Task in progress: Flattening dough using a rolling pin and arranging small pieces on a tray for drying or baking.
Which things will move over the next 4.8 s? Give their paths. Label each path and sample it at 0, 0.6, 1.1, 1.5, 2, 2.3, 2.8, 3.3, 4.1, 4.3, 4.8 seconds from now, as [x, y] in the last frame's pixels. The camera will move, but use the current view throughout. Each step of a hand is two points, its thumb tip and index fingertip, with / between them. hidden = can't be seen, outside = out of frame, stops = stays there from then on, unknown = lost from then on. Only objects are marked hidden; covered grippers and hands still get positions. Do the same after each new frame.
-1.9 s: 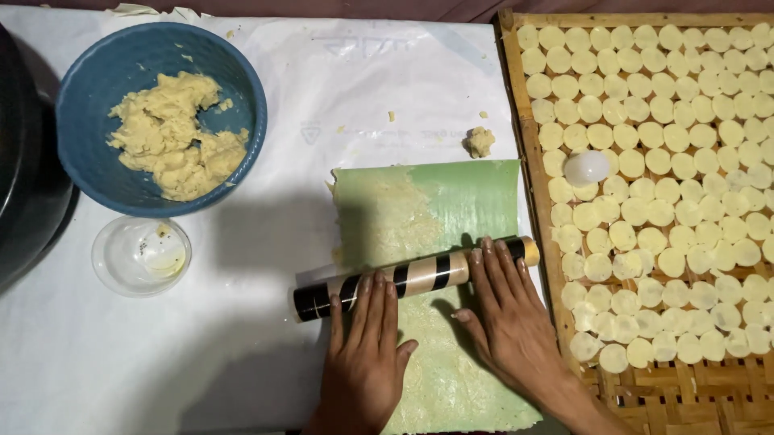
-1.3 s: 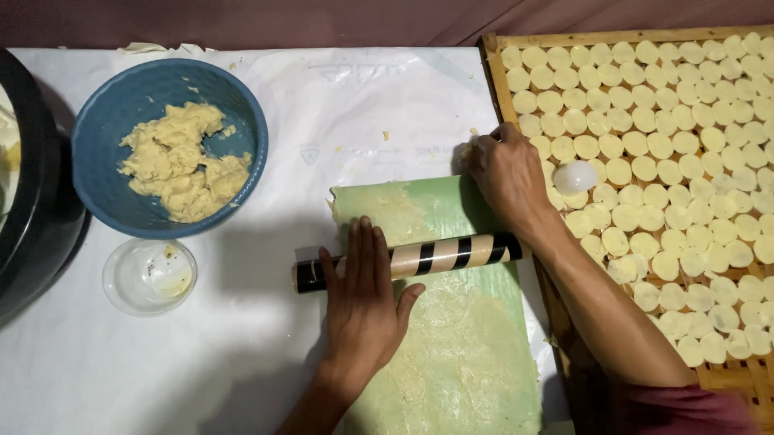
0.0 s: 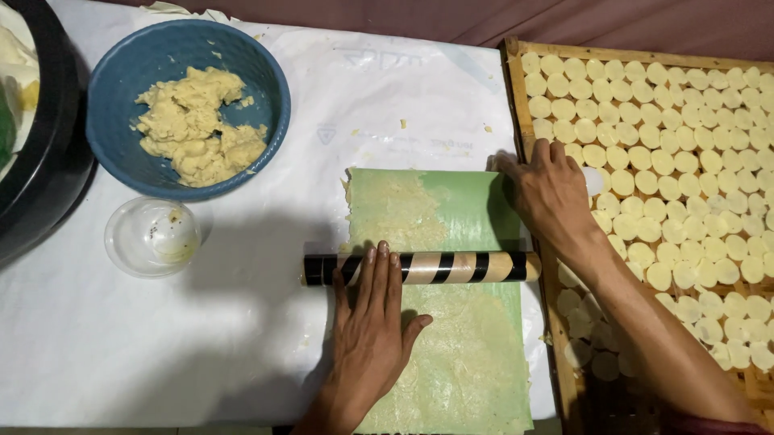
black-striped rolling pin: [421, 268] [422, 270] [420, 270] [421, 268] [419, 223] [419, 220] [422, 194] [418, 210] [418, 195] [416, 179] [417, 174]
left hand: [433, 315]/[395, 253] [432, 316]/[395, 255] [435, 316]/[397, 255] [376, 273]/[407, 245] [400, 243]/[409, 203] [402, 235]/[411, 198] [421, 177]/[405, 136] [418, 204]/[396, 156] [427, 181]/[399, 137] [422, 139]/[397, 94] [428, 139]/[402, 93]
right hand: [532, 174]/[502, 154] [511, 219]/[505, 169] [436, 225]/[427, 216] [438, 228]/[424, 216] [450, 202]/[456, 198] [445, 195]/[449, 186] [452, 150]/[461, 113] [434, 175]/[447, 128] [439, 169]/[453, 127] [446, 126]/[465, 87] [439, 136]/[458, 96]

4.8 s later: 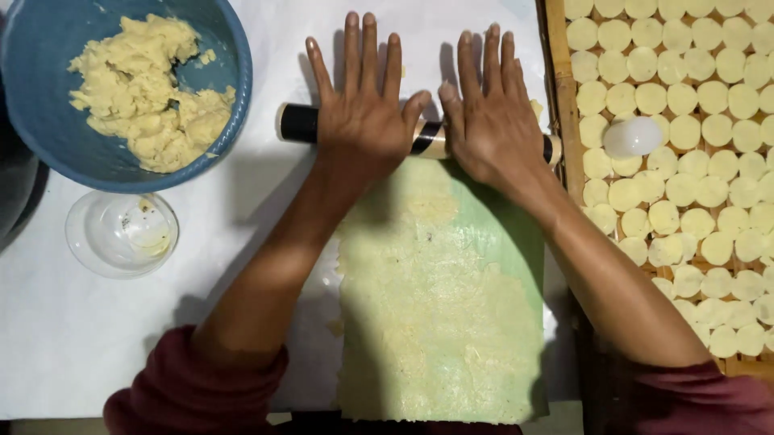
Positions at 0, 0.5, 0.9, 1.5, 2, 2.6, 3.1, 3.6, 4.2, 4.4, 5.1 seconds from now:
black-striped rolling pin: [418, 138] [424, 190] [422, 193] [418, 199] [420, 257] [409, 271] [407, 271] [402, 274] [417, 267] [417, 271] [433, 272]
left hand: [429, 94]/[397, 32] [428, 220]/[397, 153] [397, 136]/[361, 71] [409, 167]/[368, 110] [406, 298]/[379, 246] [403, 305]/[387, 259] [407, 317]/[394, 270] [407, 325]/[394, 281] [407, 329]/[389, 278] [408, 329]/[391, 279] [415, 325]/[400, 278]
right hand: [443, 89]/[469, 31] [438, 217]/[462, 148] [460, 124]/[479, 66] [445, 152]/[463, 93] [457, 269]/[469, 202] [337, 141]/[353, 129] [355, 118]/[356, 117] [347, 208]/[356, 204] [401, 160]/[389, 157] [498, 181]/[496, 183] [515, 105]/[511, 109]

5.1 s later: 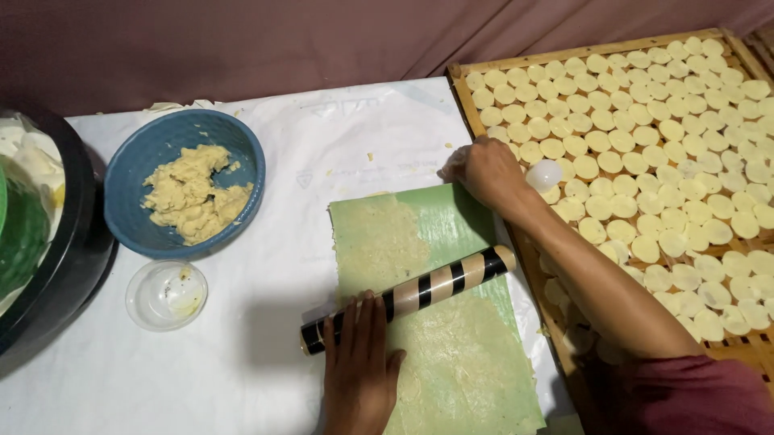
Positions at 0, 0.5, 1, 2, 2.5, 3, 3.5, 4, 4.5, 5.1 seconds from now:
black-striped rolling pin: [409, 296] [413, 297] [407, 297] [391, 308] [340, 237] [304, 181] [336, 210] [378, 263] [389, 274] [388, 276]
small dough lump: [447, 154] [445, 147] [444, 155] [422, 171] stops
left hand: [402, 350]/[380, 301] [408, 357]/[383, 302] [404, 351]/[378, 300] [350, 329]/[358, 293] [332, 311]/[314, 282] [309, 247]/[294, 234] [317, 286]/[291, 237] [363, 307]/[344, 289] [376, 308]/[355, 295] [375, 309]/[369, 273]
right hand: [450, 165]/[449, 169] [464, 148]/[450, 137] [472, 155]/[461, 155] [488, 189]/[477, 152] [475, 175]/[477, 163] [443, 161]/[448, 154] [422, 278]/[419, 270] [418, 307]/[409, 289] [438, 308]/[433, 301] [458, 278]/[450, 273]

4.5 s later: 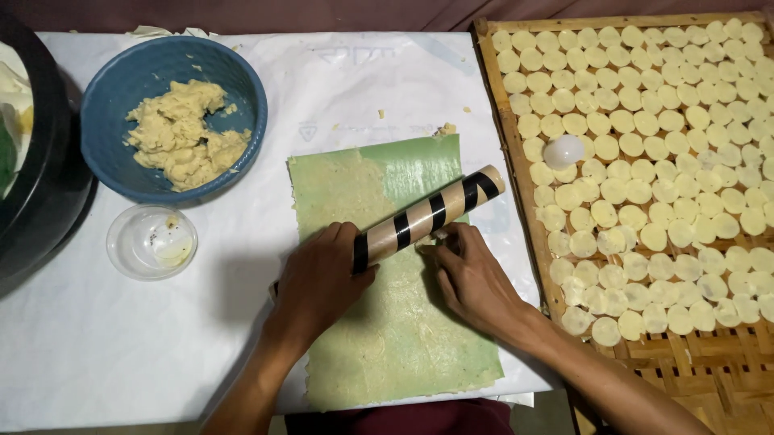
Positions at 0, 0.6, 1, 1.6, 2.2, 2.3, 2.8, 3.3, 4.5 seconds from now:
black-striped rolling pin: [392, 236] [392, 238] [386, 248] [378, 219] [375, 252] [376, 251] [366, 220] [371, 252] [364, 214]
left hand: [377, 269]/[354, 254] [375, 270]/[371, 233] [380, 275]/[381, 235] [368, 194]/[340, 161] [388, 263]/[382, 229] [385, 260]/[382, 227] [380, 212]/[359, 173] [387, 256]/[382, 231] [381, 173]/[352, 132]
right hand: [438, 274]/[433, 267] [464, 245]/[456, 240] [439, 229]/[434, 192] [408, 170]/[415, 133] [429, 234]/[430, 189] [428, 231]/[429, 186] [414, 175]/[414, 134] [440, 244]/[441, 191] [406, 144]/[418, 99]

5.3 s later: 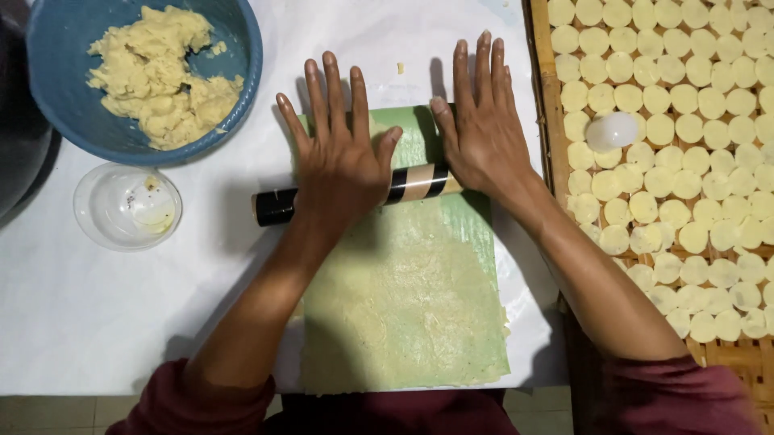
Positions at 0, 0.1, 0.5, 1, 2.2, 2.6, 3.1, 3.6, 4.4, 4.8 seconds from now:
black-striped rolling pin: [377, 190] [379, 208] [389, 233] [393, 235] [379, 138] [391, 164] [393, 170] [391, 182] [401, 164] [409, 130]
small dough lump: [476, 100] [476, 100] [476, 100] [475, 86] [428, 175] stops
left hand: [399, 128]/[355, 66] [410, 167]/[366, 106] [419, 232]/[389, 167] [421, 237]/[391, 176] [376, 167]/[371, 111] [390, 190]/[389, 139] [395, 195]/[414, 151] [409, 195]/[412, 156] [420, 172]/[413, 132] [407, 87]/[388, 26]
right hand: [435, 101]/[465, 41] [438, 140]/[464, 79] [482, 109]/[503, 83] [483, 96]/[481, 69] [483, 196]/[499, 162] [470, 208]/[466, 166] [452, 141]/[452, 102] [459, 145]/[464, 107] [457, 120]/[457, 77] [457, 44]/outside

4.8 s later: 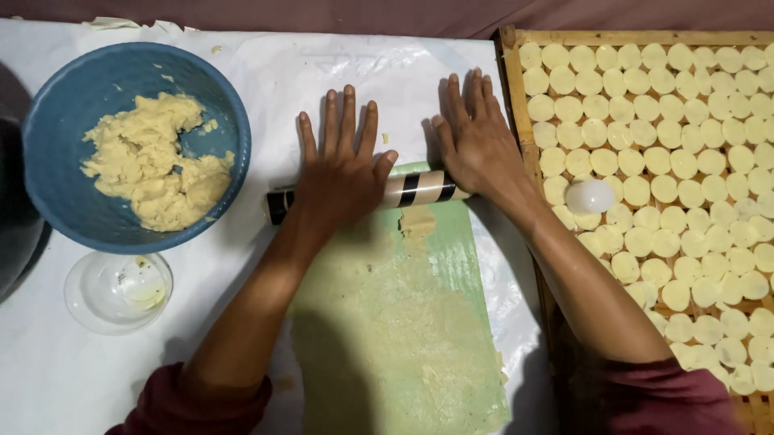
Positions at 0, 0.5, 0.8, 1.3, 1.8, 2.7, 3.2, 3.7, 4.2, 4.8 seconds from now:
black-striped rolling pin: [397, 191] [389, 218] [390, 210] [389, 189] [384, 155] [400, 218] [399, 215] [399, 213] [401, 226] [393, 200]
left hand: [393, 154]/[372, 103] [396, 240]/[391, 187] [390, 239]/[388, 192] [387, 212]/[390, 170] [388, 141]/[367, 112] [384, 238]/[393, 203] [398, 208]/[385, 178] [397, 199]/[374, 160] [392, 251]/[387, 211] [387, 182]/[371, 138]
right hand: [435, 115]/[456, 72] [440, 175]/[456, 137] [431, 170]/[438, 145] [429, 152]/[432, 122] [421, 79]/[441, 49] [430, 181]/[437, 143] [430, 166]/[437, 126] [420, 160]/[439, 117] [430, 207]/[444, 159] [418, 164]/[428, 117]

